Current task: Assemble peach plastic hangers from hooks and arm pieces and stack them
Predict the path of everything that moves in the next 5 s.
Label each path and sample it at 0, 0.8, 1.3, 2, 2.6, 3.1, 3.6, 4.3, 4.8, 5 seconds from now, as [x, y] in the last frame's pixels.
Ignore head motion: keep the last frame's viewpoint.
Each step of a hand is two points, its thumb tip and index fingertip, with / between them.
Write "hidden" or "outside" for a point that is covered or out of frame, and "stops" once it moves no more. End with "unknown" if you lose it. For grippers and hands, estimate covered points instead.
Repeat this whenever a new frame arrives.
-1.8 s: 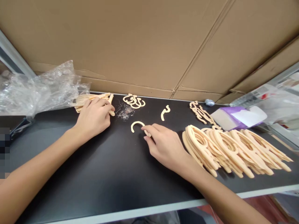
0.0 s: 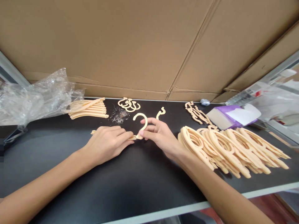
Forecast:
peach plastic hanger hook: [143, 121] [138, 124] [138, 123] [140, 117] [137, 114] [134, 113] [135, 113] [134, 114] [103, 90] [106, 91]
peach long hanger arm: [114, 134] [113, 136] [111, 136] [113, 134] [109, 133] [108, 132] [108, 131] [109, 129] [83, 114] [83, 114]
peach notched hanger end piece: [160, 113] [160, 113] [160, 113] [160, 113] [149, 123] [139, 128] [140, 126] [138, 130] [142, 135] [142, 135]
left hand: [133, 140]/[130, 139] [134, 141]/[127, 144] [133, 139]/[125, 143] [131, 136]/[131, 134] [127, 130]/[127, 126] [126, 130]/[126, 126] [127, 130]/[127, 126] [126, 130]/[127, 126] [101, 108]/[103, 104] [102, 109]/[105, 105]
right hand: [138, 133]/[140, 124] [138, 138]/[140, 131] [137, 134]/[139, 130] [141, 124]/[140, 125] [146, 129]/[143, 130] [142, 132]/[139, 130] [144, 130]/[137, 128] [140, 132]/[136, 132] [109, 125]/[104, 121] [110, 127]/[109, 130]

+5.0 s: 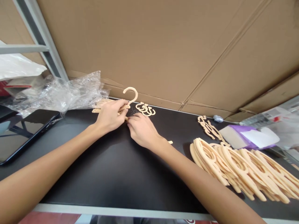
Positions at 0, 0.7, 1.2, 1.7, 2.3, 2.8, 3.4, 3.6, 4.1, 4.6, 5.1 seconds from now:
peach plastic hanger hook: [132, 93] [134, 95] [144, 111] [147, 113] [148, 113] [147, 117] [140, 132] [136, 137] [139, 142] [141, 140] [139, 122]
peach long hanger arm: [110, 110] [113, 111] [121, 117] [123, 119] [124, 122] [132, 128] [134, 124] [134, 124] [134, 126] [133, 128] [136, 126]
peach long hanger arm: [125, 118] [136, 121] [154, 122] [158, 123] [162, 123] [173, 125] [170, 129] [168, 132] [168, 137] [165, 140] [174, 125]
left hand: [127, 108]/[129, 105] [130, 111]/[130, 110] [136, 121]/[136, 120] [138, 123]/[139, 121] [140, 123]/[141, 122] [147, 129]/[146, 129] [145, 129]/[144, 130] [144, 130]/[142, 132] [144, 131]/[143, 135] [143, 130]/[142, 135] [151, 130]/[147, 129]
right hand: [131, 125]/[128, 127] [141, 122]/[140, 126] [166, 124]/[163, 129] [159, 124]/[155, 122] [169, 118]/[167, 119] [160, 125]/[158, 126] [156, 129]/[155, 128] [156, 130]/[154, 129] [156, 132]/[151, 134] [157, 133]/[150, 137] [161, 124]/[161, 124]

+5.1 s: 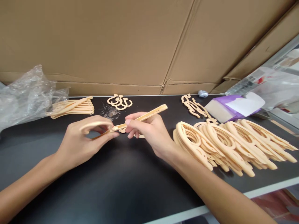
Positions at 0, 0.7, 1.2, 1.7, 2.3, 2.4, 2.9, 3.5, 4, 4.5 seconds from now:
peach plastic hanger hook: [96, 125] [88, 91] [99, 102] [94, 110] [88, 121] [89, 120] [59, 120] [59, 125] stops
peach long hanger arm: [93, 132] [71, 116] [80, 123] [74, 159] [54, 147] [54, 147] [49, 140] [48, 144] [47, 144] [46, 145]
peach long hanger arm: [142, 118] [118, 116] [121, 127] [114, 141] [106, 137] [106, 138] [101, 135] [101, 139] [100, 139] [99, 138]
peach notched hanger end piece: [131, 133] [132, 129] [140, 124] [134, 132] [134, 123] [135, 124] [135, 131] [135, 135] stops
left hand: [116, 131]/[112, 131] [98, 112]/[95, 109] [102, 118]/[98, 117] [107, 126]/[100, 130] [115, 137]/[116, 138] [117, 138]/[118, 136] [116, 136]/[115, 139] [116, 139]/[117, 144] stops
right hand: [125, 121]/[126, 121] [130, 129]/[130, 133] [140, 124]/[137, 127] [133, 131]/[131, 137] [134, 123]/[130, 125] [134, 124]/[129, 126] [132, 130]/[129, 135] [129, 134]/[131, 140] stops

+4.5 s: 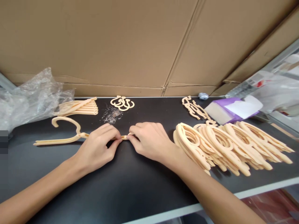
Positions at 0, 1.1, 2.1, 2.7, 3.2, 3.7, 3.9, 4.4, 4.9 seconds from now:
peach plastic hanger hook: [67, 122] [58, 66] [124, 70] [134, 121] [118, 114] [96, 114] [91, 117] [90, 131] [87, 137]
peach long hanger arm: [57, 142] [55, 99] [154, 101] [157, 127] [140, 130] [125, 136] [122, 138] stops
peach long hanger arm: [104, 137] [102, 112] [117, 120] [122, 144] [104, 136] [73, 153] [68, 153] [75, 137] [74, 136]
peach notched hanger end piece: [136, 135] [136, 128] [92, 135] [72, 141] [52, 146] [33, 160] [27, 162] [31, 134] [27, 134]
peach notched hanger end piece: hidden hidden hidden hidden hidden hidden hidden [184, 96] [189, 89]
left hand: [120, 136]/[120, 142] [118, 127]/[120, 126] [113, 130]/[106, 139] [124, 145]/[122, 141] [113, 133]/[107, 135] [122, 138]/[124, 138] [122, 138]/[124, 138] [121, 138]/[121, 142] [114, 140]/[122, 143]
right hand: [131, 134]/[134, 139] [127, 128]/[123, 127] [151, 106]/[149, 98] [139, 120]/[142, 124] [142, 129]/[140, 133] [129, 136]/[132, 139] [163, 105]/[161, 111] [179, 97]/[180, 97] [190, 92]/[188, 88]

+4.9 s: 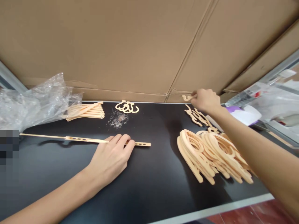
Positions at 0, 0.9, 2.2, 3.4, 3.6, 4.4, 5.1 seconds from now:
peach plastic hanger hook: [96, 141] [91, 129] [89, 131] [91, 128] [93, 126] [112, 124] [114, 75]
peach long hanger arm: [128, 144] [125, 142] [123, 145] [123, 146] [125, 146] [136, 128] [142, 117]
peach long hanger arm: [84, 139] [77, 147] [78, 146] [75, 151] [76, 150] [93, 131] [93, 117]
peach notched hanger end piece: [43, 136] [41, 149] [46, 147] [41, 152] [43, 151] [63, 131] [60, 125]
peach notched hanger end piece: [192, 98] [148, 136] [155, 142] [157, 145] [158, 143] [167, 128] [178, 125]
left hand: [121, 145]/[129, 147] [131, 143]/[127, 145] [131, 144]/[128, 148] [130, 146]/[127, 149] [131, 146]/[127, 149] [128, 144]/[139, 133] [129, 143]/[133, 136]
right hand: [192, 100]/[191, 96] [156, 139]/[152, 141] [154, 140]/[157, 147] [153, 143]/[159, 152] [154, 142]/[161, 151] [164, 126]/[163, 133] [173, 122]/[171, 130]

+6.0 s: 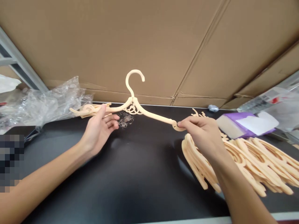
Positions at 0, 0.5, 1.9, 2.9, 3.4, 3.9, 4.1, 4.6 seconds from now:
peach plastic hanger hook: [134, 79] [88, 95] [92, 103] [94, 127] [93, 129] [94, 128] [100, 123] [95, 120]
peach long hanger arm: [154, 116] [122, 135] [127, 129] [122, 144] [121, 146] [122, 145] [123, 143] [123, 140]
peach long hanger arm: [114, 109] [87, 103] [93, 125] [85, 138] [83, 138] [87, 138] [87, 135] [88, 134]
peach notched hanger end piece: [84, 112] [76, 92] [77, 125] [60, 130] [56, 129] [62, 129] [63, 127] [66, 128]
peach notched hanger end piece: [185, 126] [154, 164] [162, 137] [153, 147] [151, 148] [152, 148] [152, 147] [152, 145]
left hand: [109, 104]/[113, 112] [97, 102]/[98, 113] [148, 163]/[135, 169] [137, 145]/[134, 151] [137, 144]/[135, 152] [137, 145]/[138, 151] [138, 146]/[139, 149] [138, 145]/[140, 147]
right hand: [179, 122]/[178, 131] [150, 149]/[151, 157] [153, 137]/[153, 139] [146, 146]/[149, 152] [147, 146]/[149, 152] [147, 147]/[150, 154] [148, 146]/[150, 153] [148, 143]/[150, 150]

